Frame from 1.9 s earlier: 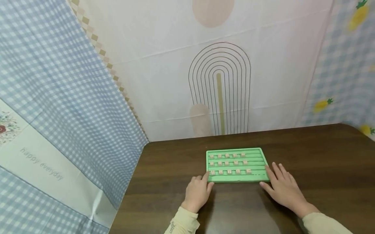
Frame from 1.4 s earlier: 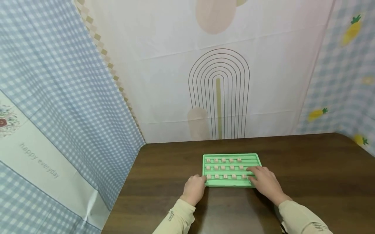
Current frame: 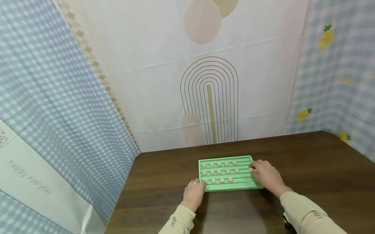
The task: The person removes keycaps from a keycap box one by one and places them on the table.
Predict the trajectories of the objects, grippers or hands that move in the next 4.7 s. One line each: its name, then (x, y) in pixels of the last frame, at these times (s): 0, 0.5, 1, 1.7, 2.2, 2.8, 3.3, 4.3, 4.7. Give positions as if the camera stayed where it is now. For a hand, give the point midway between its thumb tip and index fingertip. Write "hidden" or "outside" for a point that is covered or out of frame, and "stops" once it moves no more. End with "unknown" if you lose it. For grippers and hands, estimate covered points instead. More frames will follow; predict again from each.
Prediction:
pale pink keycap: (252, 170) (277, 175) stops
pale pink keycap: (230, 179) (230, 179) (230, 179) (230, 179) (229, 178) (243, 173) (286, 173) stops
right hand: (251, 170) (275, 174) (272, 173) (232, 177) (229, 177) (242, 172) (285, 173) (254, 168) (225, 177)

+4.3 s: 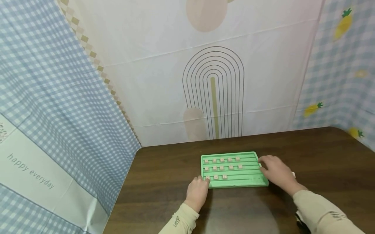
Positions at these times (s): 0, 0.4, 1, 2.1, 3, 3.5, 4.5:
pale pink keycap: (224, 177) (224, 177) (224, 177) hidden hidden (302, 176) (302, 176)
right hand: (259, 165) (228, 174) (225, 177) unknown

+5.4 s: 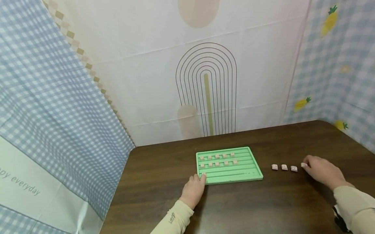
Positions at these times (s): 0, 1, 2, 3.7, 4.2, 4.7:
right hand: (303, 167) (278, 160) (205, 174) unknown

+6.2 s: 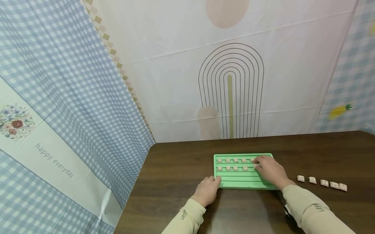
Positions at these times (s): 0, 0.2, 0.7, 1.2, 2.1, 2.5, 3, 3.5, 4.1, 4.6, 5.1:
pale pink keycap: (256, 165) (267, 163) (300, 185) (301, 188) stops
pale pink keycap: (246, 168) (246, 168) (246, 168) (246, 168) (246, 168) (244, 168) (245, 168) (287, 168) (312, 189) stops
right hand: (255, 165) (265, 164) (297, 185) (300, 188) (247, 167) (244, 168) (245, 167) (285, 169) (310, 188) (301, 180) (244, 168)

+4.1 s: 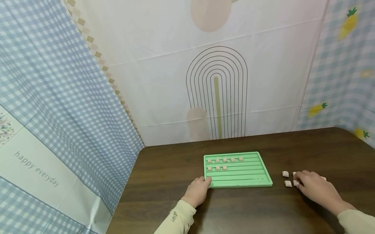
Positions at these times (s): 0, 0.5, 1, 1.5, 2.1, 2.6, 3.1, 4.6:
pale pink keycap: (225, 168) (225, 168) (225, 168) (225, 168) (235, 166) (280, 171) (308, 185) (309, 185)
right hand: (295, 183) (286, 175) (233, 167) (225, 167) (234, 165) (277, 171) (306, 183) (219, 166)

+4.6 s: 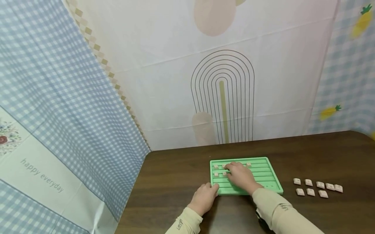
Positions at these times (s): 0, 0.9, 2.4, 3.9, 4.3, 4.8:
pale pink keycap: (224, 174) (229, 170) (333, 193) stops
pale pink keycap: (216, 174) (216, 174) (216, 174) (216, 173) (216, 174) (228, 169)
right hand: (226, 172) (229, 170) (331, 194) (216, 173) (216, 174) (228, 169)

